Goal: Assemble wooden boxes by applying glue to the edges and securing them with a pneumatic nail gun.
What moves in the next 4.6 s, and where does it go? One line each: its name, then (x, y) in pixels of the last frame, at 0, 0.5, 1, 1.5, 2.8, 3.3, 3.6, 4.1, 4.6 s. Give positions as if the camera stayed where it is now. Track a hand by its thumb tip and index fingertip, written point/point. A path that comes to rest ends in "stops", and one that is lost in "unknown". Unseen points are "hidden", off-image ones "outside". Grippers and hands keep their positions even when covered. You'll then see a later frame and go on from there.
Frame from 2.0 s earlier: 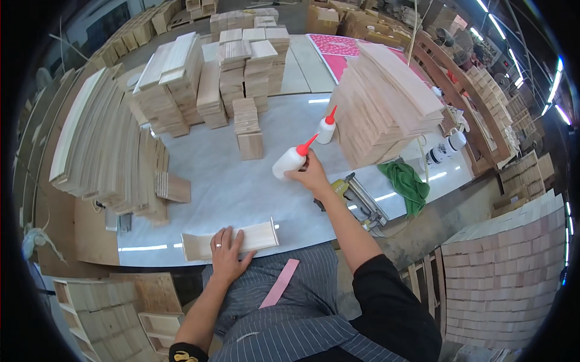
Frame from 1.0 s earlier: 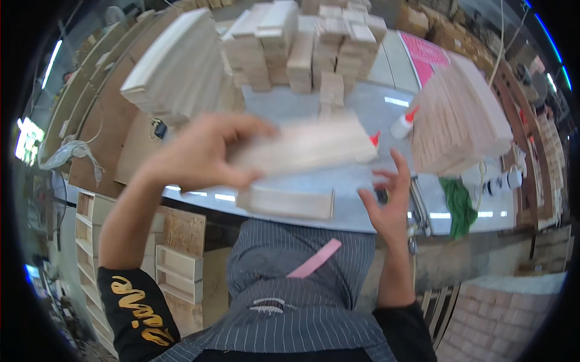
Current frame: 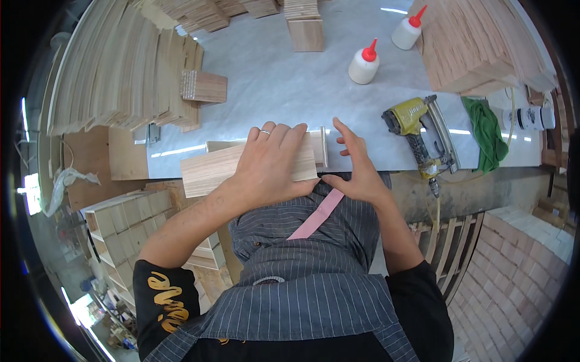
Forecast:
yellow pneumatic nail gun: (419, 129) (419, 129) (419, 129) (419, 129) (419, 129) (419, 129) (419, 129) (411, 116) (337, 152)
wooden box frame: (263, 148) (275, 156) (278, 158) (282, 155) (280, 155) (282, 155) (270, 157) (258, 163) (258, 162)
long light wooden plank: (249, 166) (258, 154) (259, 153) (261, 151) (259, 151) (261, 151) (261, 151) (276, 143) (281, 138)
left hand: (309, 181)/(303, 126) (314, 175)/(318, 126) (311, 172)/(316, 127) (307, 171)/(316, 127) (308, 170)/(313, 125) (309, 170)/(315, 126) (311, 168)/(315, 125) (325, 164)/(326, 125) (331, 162)/(329, 126)
right hand: (329, 178)/(337, 122) (322, 173)/(322, 124) (323, 170)/(323, 123) unknown

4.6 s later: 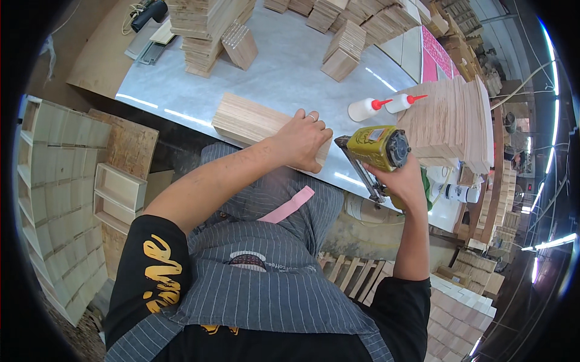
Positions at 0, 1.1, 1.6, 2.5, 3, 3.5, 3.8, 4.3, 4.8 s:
yellow pneumatic nail gun: (376, 153) (366, 168) (366, 159) (366, 141) (327, 124) (308, 117) (313, 117) stops
wooden box frame: (268, 136) (267, 132) (268, 132) (267, 142) (285, 148) stops
long light wooden plank: (270, 128) (269, 124) (270, 124) (272, 133) (294, 144) (291, 148) stops
left hand: (313, 165)/(323, 137) (314, 164)/(324, 138) (315, 164)/(324, 138) (243, 150)/(244, 98) (269, 159)/(276, 108) (266, 161)/(275, 113) (265, 162)/(273, 112) (262, 159)/(274, 115) (266, 141)/(277, 115)
right hand: (366, 164)/(377, 152) (359, 186)/(370, 165) unknown

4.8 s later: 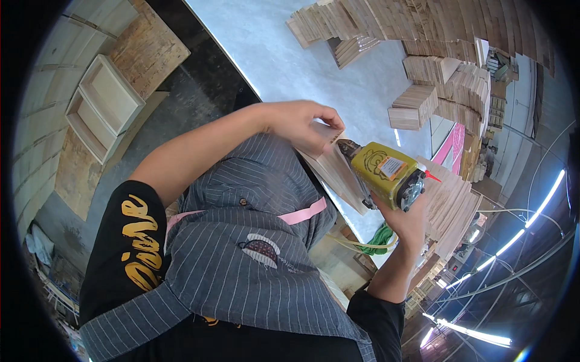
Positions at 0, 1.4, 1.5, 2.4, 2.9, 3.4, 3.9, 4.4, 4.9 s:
yellow pneumatic nail gun: (385, 175) (386, 173) (385, 172) (382, 184) (370, 186) (370, 186) (424, 207) (375, 195) (379, 200)
wooden box frame: (333, 168) (336, 169) (336, 170) (333, 166) (333, 170) (332, 170) (340, 168) (332, 151) (329, 149)
long light wooden plank: (340, 174) (344, 175) (343, 175) (341, 171) (343, 161) (344, 160) (355, 166) (344, 136) (343, 134)
left hand: (327, 155)/(342, 131) (332, 154)/(311, 146) (331, 153)/(309, 147) (308, 159)/(314, 150) (314, 150)/(318, 144) (310, 151)/(318, 134) (312, 138)/(330, 114) (307, 119)/(303, 99) (275, 149)/(310, 88)
right hand: (372, 194)/(384, 174) (372, 194)/(384, 177) (374, 193)/(386, 179) (369, 201)/(382, 186) (363, 203)/(373, 184) (361, 201)/(371, 180) (406, 207)/(416, 205) (358, 201)/(385, 191) (378, 150)/(393, 156)

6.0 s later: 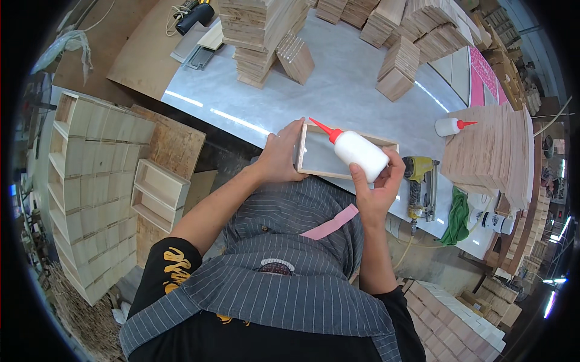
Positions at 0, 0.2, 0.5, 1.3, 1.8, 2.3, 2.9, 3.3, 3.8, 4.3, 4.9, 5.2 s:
white glue bottle with red nozzle: (358, 153) (349, 156) (351, 155) (366, 159) (392, 170) (417, 180) (389, 167) (354, 151) (353, 170) (351, 190) (382, 204) (400, 211)
right hand: (350, 167)/(381, 149) (344, 171)/(373, 153) (344, 169)/(372, 152) (359, 169)/(383, 159) (384, 178)/(406, 172) (408, 186)/(427, 183) (388, 176)/(408, 165) (353, 159)/(374, 144) (353, 176)/(372, 161) (350, 197)/(370, 179) (378, 209)/(397, 197) (395, 215)/(413, 206)

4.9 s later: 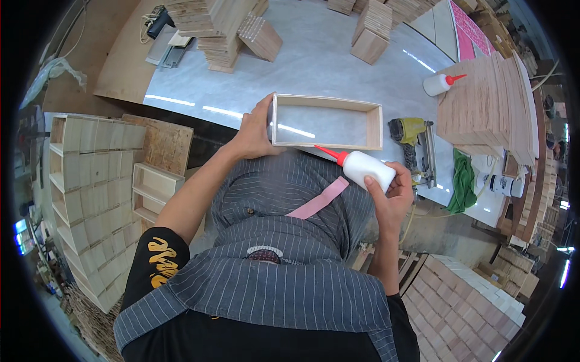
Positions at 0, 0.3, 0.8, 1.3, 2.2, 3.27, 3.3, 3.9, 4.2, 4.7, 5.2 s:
white glue bottle with red nozzle: (366, 170) (388, 176) (412, 182) (419, 158) (416, 156) (429, 178) (434, 177) (407, 88) stops
wooden box frame: (327, 122) (328, 123) (329, 124) (330, 124) (329, 123) (327, 125) (326, 125) (313, 118) stops
thin pinkish plywood panel: (520, 104) (520, 104) (520, 104) (520, 104) (520, 104) (520, 104) (520, 104) (520, 104) (520, 104) (520, 104) (533, 103)
left hand: (284, 150)/(272, 95) (281, 149)/(272, 94) (281, 147)/(272, 92) (280, 148)/(271, 92) (279, 148)/(270, 92) (276, 147)/(268, 91) (275, 147)/(269, 91) (249, 150)/(239, 100) (230, 136)/(220, 107) (245, 111)/(255, 78) (255, 126)/(264, 83)
right hand: (367, 178)/(387, 163) (389, 183)/(408, 172) (414, 188)/(429, 181) (419, 164)/(436, 159) (416, 160)/(432, 156) (441, 188)/(437, 177) (450, 188)/(439, 175) (394, 90)/(414, 83) (391, 100)/(412, 89) (524, 148)/(540, 153) (531, 138)/(546, 141)

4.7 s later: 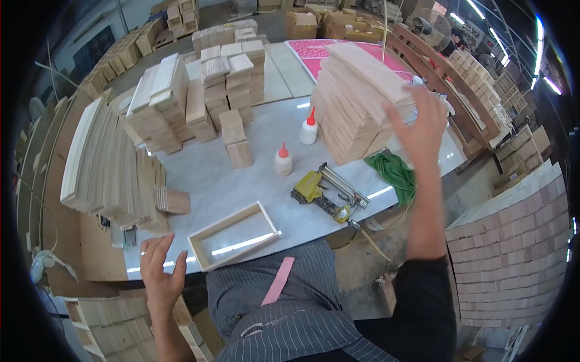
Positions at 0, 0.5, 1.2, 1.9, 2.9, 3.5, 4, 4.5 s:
thin pinkish plywood panel: (372, 72) (379, 59) (216, 250) (232, 232) stops
left hand: (181, 256)/(171, 237) (189, 263)/(175, 239) (248, 267)/(239, 228) (259, 247)/(254, 209) stops
right hand: (390, 107)/(407, 89) (400, 85)/(417, 67) (276, 250)/(274, 209) (278, 242)/(279, 220) (275, 239)/(274, 220) stops

